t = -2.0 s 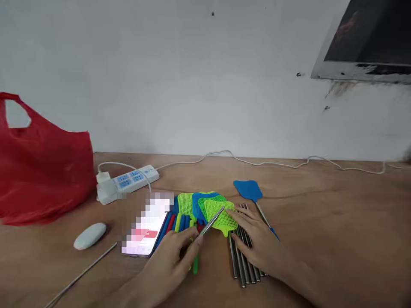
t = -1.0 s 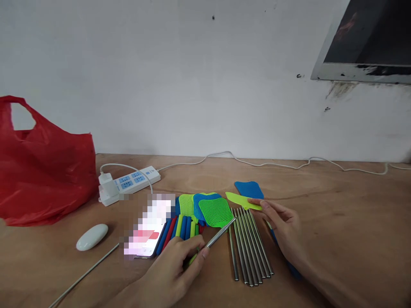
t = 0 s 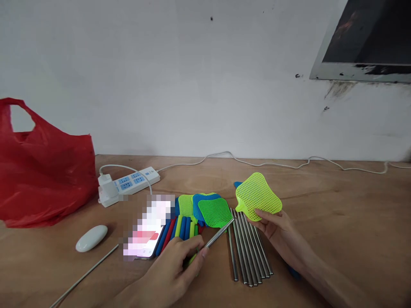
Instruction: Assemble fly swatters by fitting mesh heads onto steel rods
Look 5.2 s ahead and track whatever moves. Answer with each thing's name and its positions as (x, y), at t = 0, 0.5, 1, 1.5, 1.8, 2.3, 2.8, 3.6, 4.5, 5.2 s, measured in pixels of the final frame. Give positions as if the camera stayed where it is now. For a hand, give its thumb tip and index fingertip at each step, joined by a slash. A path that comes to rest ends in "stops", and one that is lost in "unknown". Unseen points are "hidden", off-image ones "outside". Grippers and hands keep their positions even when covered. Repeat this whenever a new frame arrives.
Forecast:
yellow-green mesh swatter head: (258, 196) (253, 202) (251, 207) (244, 216) (252, 206) (260, 196) (264, 197) (253, 179) (246, 194) (243, 196)
steel rod with yellow-green handle: (207, 246) (206, 245) (204, 248) (194, 265) (198, 252) (208, 233) (212, 235) (286, 243) (272, 241) (272, 242)
left hand: (209, 252)/(194, 269) (209, 251)/(195, 268) (207, 252)/(197, 270) (220, 268)/(213, 262) (212, 253)/(204, 260) (204, 241)/(199, 257) (208, 242)/(202, 263) (208, 253)/(204, 271) (206, 251)/(204, 267) (206, 250)/(205, 266)
right hand: (256, 209)/(253, 199) (252, 214)/(249, 207) (249, 221)/(246, 207) (242, 236)/(236, 213) (249, 220)/(247, 211) (255, 212)/(252, 207) (251, 215)/(244, 215) (260, 198)/(260, 208) (261, 207)/(265, 215) (259, 219)/(264, 225)

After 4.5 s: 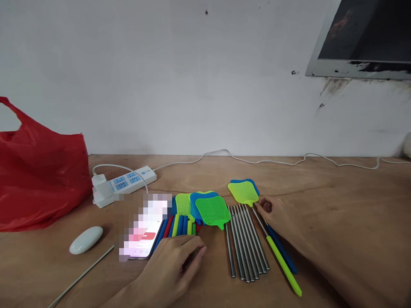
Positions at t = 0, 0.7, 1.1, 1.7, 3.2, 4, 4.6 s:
yellow-green mesh swatter head: (243, 192) (240, 193) (247, 177) hidden (249, 187) stops
steel rod with yellow-green handle: (268, 237) (268, 239) (280, 224) hidden (295, 261) stops
green handle grip: (194, 229) (194, 229) (194, 229) (194, 229) (194, 229) (195, 248) (198, 255)
steel rod: (257, 238) (257, 238) (257, 238) (257, 238) (262, 244) (269, 244) (264, 230)
left hand: (203, 249)/(201, 265) (203, 249)/(202, 264) (203, 248)/(201, 266) (202, 248)/(200, 266) (199, 244)/(192, 251) (196, 242)/(195, 247) (205, 259)/(202, 253)
right hand: (257, 205)/(261, 211) (256, 215)/(260, 222) (260, 196)/(262, 205) unknown

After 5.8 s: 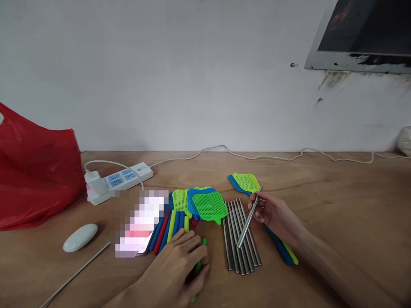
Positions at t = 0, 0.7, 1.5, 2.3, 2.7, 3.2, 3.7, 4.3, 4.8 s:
green mesh swatter head: (210, 206) (210, 206) (210, 206) (210, 206) (210, 206) (208, 206) (224, 181) (247, 189) (245, 192)
green handle grip: (199, 264) (202, 259) (194, 245) (189, 248) (187, 250) (183, 244) (182, 247) (184, 258) (184, 259)
steel rod: (250, 217) (244, 215) (240, 213) (229, 226) (220, 223) (208, 216) (208, 218) (215, 226) (215, 229)
left hand: (203, 267)/(205, 273) (201, 260)/(211, 258) (200, 243)/(204, 244) (201, 243)/(202, 245) (199, 244)/(202, 249) (202, 235)/(193, 256) (203, 236)/(194, 256) (207, 246)/(198, 265) (206, 246)/(196, 266)
right hand: (255, 193)/(252, 200) (255, 195)/(252, 200) (253, 197)/(247, 201) (238, 222)/(236, 221) (247, 213)/(239, 205) (214, 228)/(215, 212) (232, 195)/(237, 204) (235, 206)/(236, 201) (232, 210)/(233, 205)

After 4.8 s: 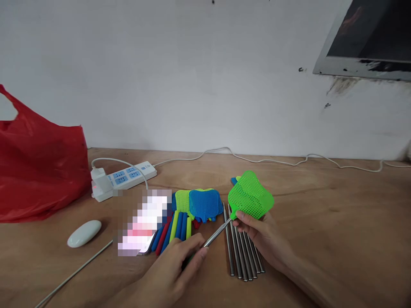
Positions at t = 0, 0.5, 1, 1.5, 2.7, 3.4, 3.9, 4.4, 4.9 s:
green mesh swatter head: (250, 196) (250, 198) (253, 199) (265, 189) (262, 190) (259, 197) (261, 196) (244, 177) (250, 181)
green handle grip: (187, 261) (187, 263) (191, 262) (189, 267) (191, 257) (193, 260) (196, 257) (269, 272) (300, 252)
steel rod: (218, 232) (217, 235) (218, 236) (226, 232) (226, 226) (223, 232) (224, 231) (254, 222) (265, 212)
left hand: (209, 249)/(199, 269) (209, 251)/(201, 270) (211, 252)/(202, 271) (214, 253)/(202, 277) (209, 249)/(202, 265) (207, 254)/(203, 268) (207, 254)/(210, 250) (211, 253)/(207, 278) (212, 257)/(202, 282)
right hand: (237, 213)/(238, 208) (235, 220)/(236, 219) (229, 223)/(231, 226) (245, 208)/(246, 211) (249, 204)/(260, 219) (242, 215)/(255, 230) (240, 213)/(238, 225) (249, 200)/(246, 210) (263, 194)/(263, 200)

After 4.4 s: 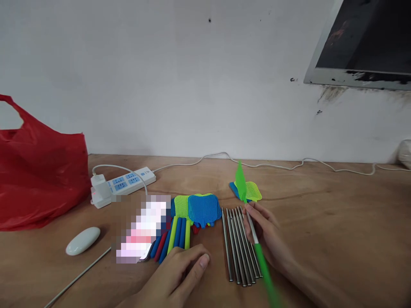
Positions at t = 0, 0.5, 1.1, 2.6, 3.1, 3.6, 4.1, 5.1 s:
green mesh swatter head: (241, 182) (248, 185) (249, 191) stops
green handle grip: (266, 275) (298, 257) (292, 257) (302, 270) stops
steel rod: (252, 227) (263, 216) (264, 209) (259, 206) (259, 206) (259, 206) (259, 206) hidden
steel rod: (252, 246) (252, 246) (252, 246) (252, 246) (253, 247) (256, 248) (257, 248) (272, 249)
blue handle grip: (182, 234) (182, 234) (182, 234) (182, 234) (182, 234) (182, 232) (180, 235) (191, 237)
left hand: (210, 258)/(206, 284) (211, 262)/(201, 287) (209, 264)/(199, 289) (193, 240)/(195, 216) (198, 242)/(189, 222) (183, 235)/(185, 218) (186, 232)/(182, 220) (194, 238)/(201, 225)
right hand: (246, 205)/(244, 214) (261, 199)/(261, 205) (259, 204)/(265, 209) (249, 225)/(255, 232) (250, 226)/(256, 233) (249, 225)/(256, 233) (250, 226)/(256, 233) (254, 220)/(256, 223)

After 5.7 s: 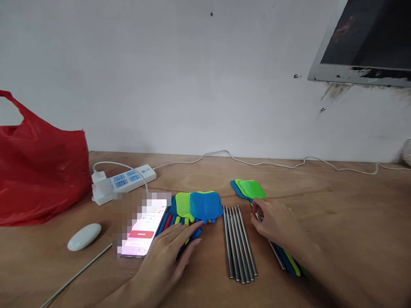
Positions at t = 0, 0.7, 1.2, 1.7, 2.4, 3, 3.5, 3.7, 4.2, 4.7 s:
steel rod: (272, 246) (266, 243) (259, 231) (229, 221) (232, 217) (232, 217) (231, 226) (230, 227) (228, 234) (224, 227)
blue handle grip: (193, 238) (197, 242) (192, 247) (192, 248) (192, 249) (189, 247) (194, 252) (194, 252) (194, 255) (190, 254)
left hand: (197, 240)/(205, 222) (205, 240)/(216, 231) (199, 245)/(209, 235) (201, 246)/(207, 244) (203, 242)/(205, 234) (206, 236)/(202, 239) (210, 245)/(206, 247) (210, 245)/(206, 247) (212, 248)/(206, 251) (210, 244)/(206, 250)
right hand: (256, 215)/(257, 215) (256, 219)/(251, 213) (253, 195)/(252, 203) (250, 199)/(244, 204) (251, 202)/(249, 200) (255, 199)/(254, 202) (241, 213)/(244, 217) (239, 215)/(240, 219) (233, 228)/(234, 228) (242, 218)/(232, 212)

